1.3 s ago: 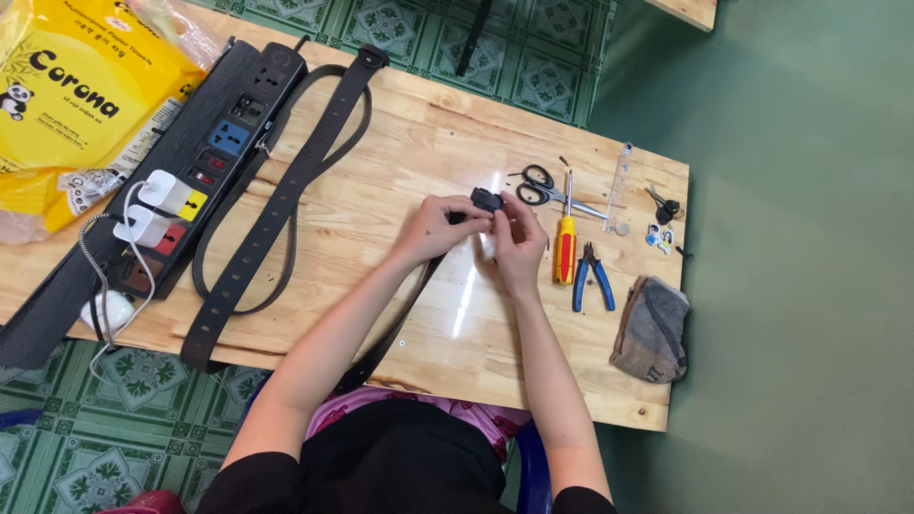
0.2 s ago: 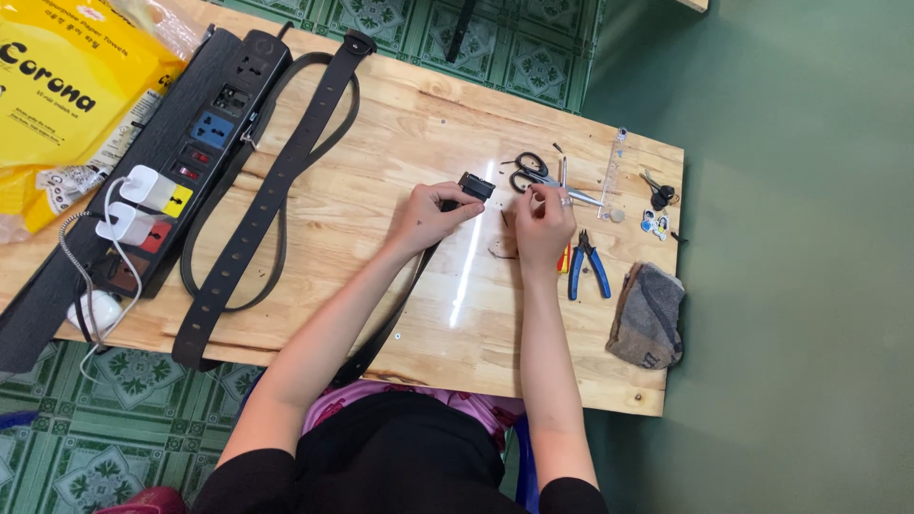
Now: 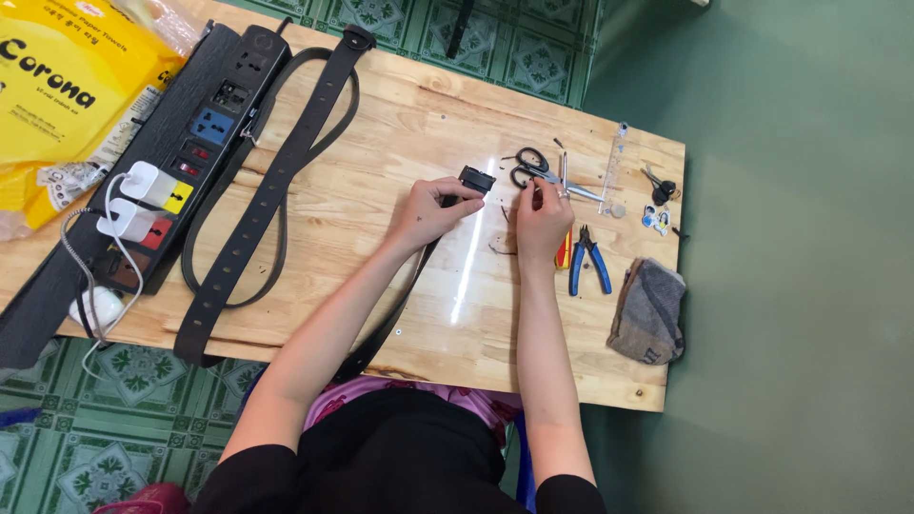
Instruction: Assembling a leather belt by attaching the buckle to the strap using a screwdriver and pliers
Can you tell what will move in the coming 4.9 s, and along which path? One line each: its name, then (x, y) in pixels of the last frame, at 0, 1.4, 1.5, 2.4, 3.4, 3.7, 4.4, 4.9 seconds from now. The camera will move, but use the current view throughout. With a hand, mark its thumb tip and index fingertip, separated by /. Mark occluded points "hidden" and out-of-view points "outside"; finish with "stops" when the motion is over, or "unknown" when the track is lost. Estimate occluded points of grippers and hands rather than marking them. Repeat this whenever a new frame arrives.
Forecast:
metal belt buckle with black clamp: (477, 180) (482, 193) (483, 194) stops
left hand: (487, 205)/(484, 192) (470, 206)/(477, 202) (470, 206)/(476, 201) (483, 205)/(479, 176) (473, 200)/(477, 178) stops
right hand: (534, 184)/(535, 182) (487, 206)/(489, 188) (490, 205)/(491, 191) (490, 202)/(492, 196) (468, 209)/(489, 192) (471, 212)/(494, 185) (473, 213)/(483, 183) (475, 212)/(484, 188)

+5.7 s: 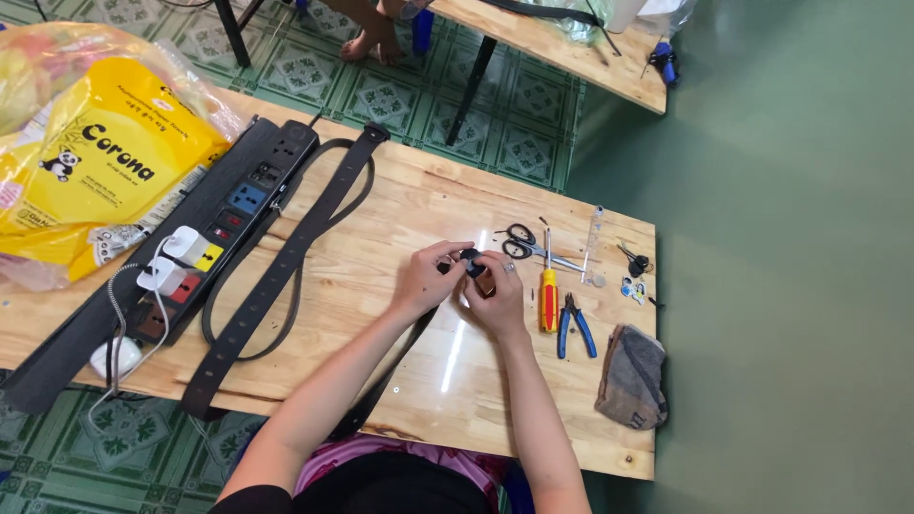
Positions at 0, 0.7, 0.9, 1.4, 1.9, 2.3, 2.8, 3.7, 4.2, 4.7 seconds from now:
right hand: (467, 274)/(475, 262) (462, 282)/(489, 259) (466, 276)/(484, 257) (472, 274)/(478, 256) (485, 271)/(487, 255) (488, 272)/(484, 257) (492, 272)/(486, 260) (465, 283)/(481, 260) (470, 275)/(484, 264) (477, 275)/(482, 265)

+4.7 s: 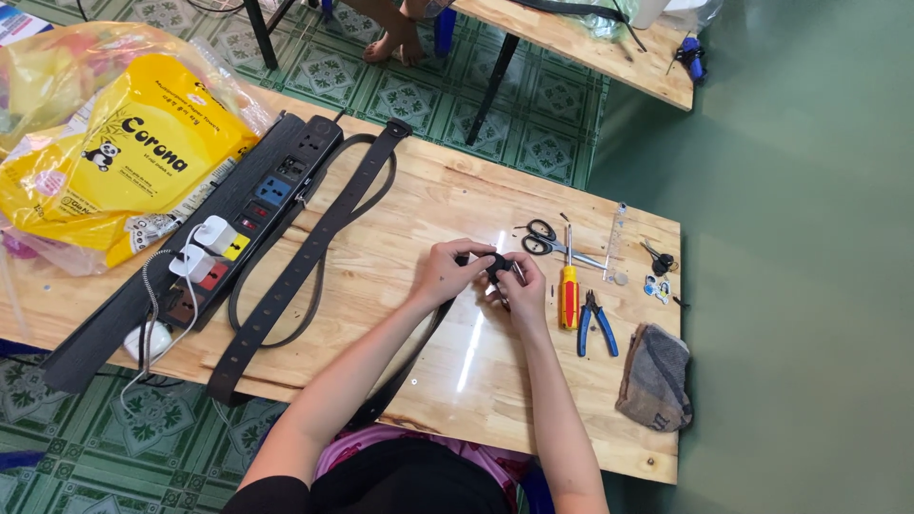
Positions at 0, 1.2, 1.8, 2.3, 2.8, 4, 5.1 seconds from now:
metal belt buckle with black clamp: (498, 270) (496, 275) (495, 267) (497, 266) (494, 268) (504, 250) (505, 249)
left hand: (493, 260)/(497, 248) (484, 254)/(495, 256) (486, 256)/(488, 232) (485, 253)/(488, 242) (485, 258)/(487, 246) (484, 246)/(492, 235) (494, 235)/(495, 230)
right hand: (498, 270)/(502, 260) (506, 271)/(505, 259) (511, 259)/(511, 250) (560, 226)/(560, 228) (622, 211)/(617, 210) (455, 270)/(460, 266) (433, 294)/(434, 291)

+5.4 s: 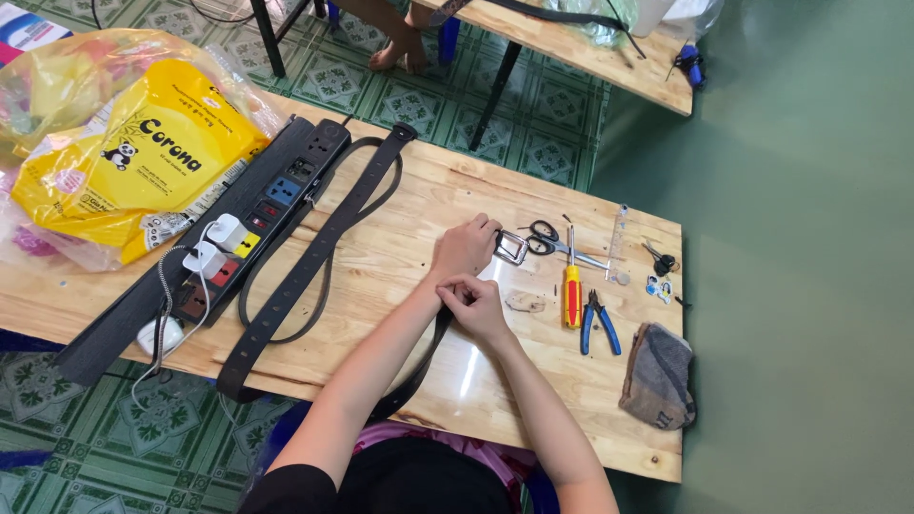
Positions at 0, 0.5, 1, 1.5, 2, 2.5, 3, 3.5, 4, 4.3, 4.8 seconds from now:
black leather belt strap: (431, 348) (431, 350) (441, 330) (433, 335) (433, 336) (436, 334) (434, 331) (424, 329) (419, 332) (427, 327) (430, 328)
metal belt buckle with black clamp: (508, 248) (507, 247) (493, 243) (499, 246) (503, 248) (505, 253) (495, 272) (471, 295) (455, 305) (462, 301) (474, 293)
left hand: (497, 236)/(498, 232) (492, 239)/(496, 236) (486, 227)/(492, 216) (494, 231)/(503, 225) (497, 247)/(499, 223) (500, 250)/(504, 231) (435, 197)/(476, 197) (403, 201)/(465, 194) (416, 196)/(482, 200) (434, 191)/(483, 201) (467, 251)/(481, 233)
right hand: (439, 291)/(441, 286) (485, 258)/(486, 254) (486, 255)/(519, 228) (480, 259)/(508, 230) (486, 253)/(514, 226) (489, 255)/(507, 241) (478, 277)/(490, 264) (454, 284)/(469, 289) (447, 294)/(436, 282) (457, 286)/(459, 293) (462, 281)/(463, 291)

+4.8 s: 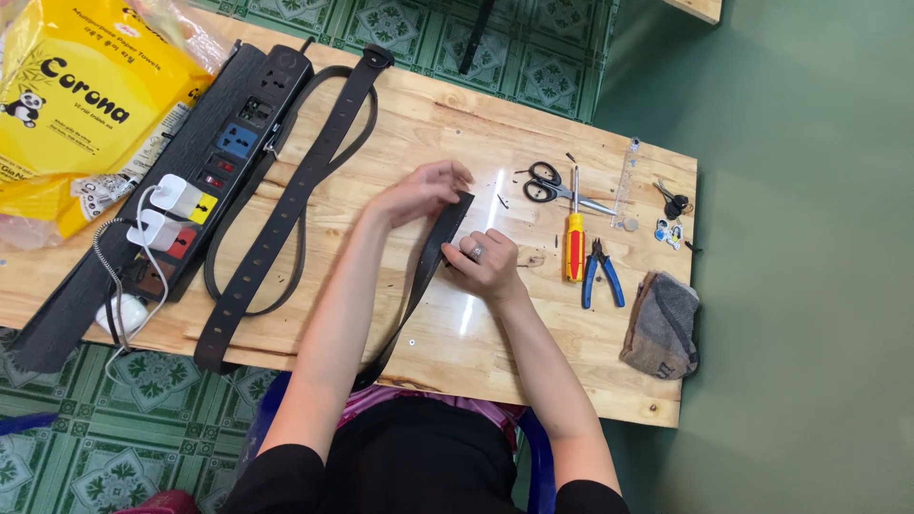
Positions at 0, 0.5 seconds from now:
left hand: (454, 203)/(469, 180) (456, 166)/(477, 199)
right hand: (449, 242)/(450, 253) (455, 227)/(458, 215)

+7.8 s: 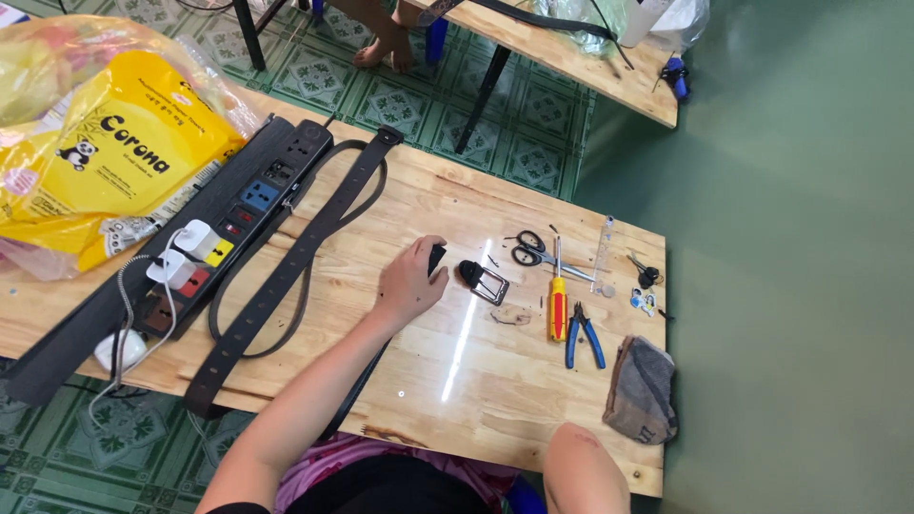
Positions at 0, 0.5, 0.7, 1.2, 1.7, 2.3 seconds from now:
black leather belt strap: (374, 360) (372, 359) (370, 362) (374, 362) (376, 358) (379, 311)

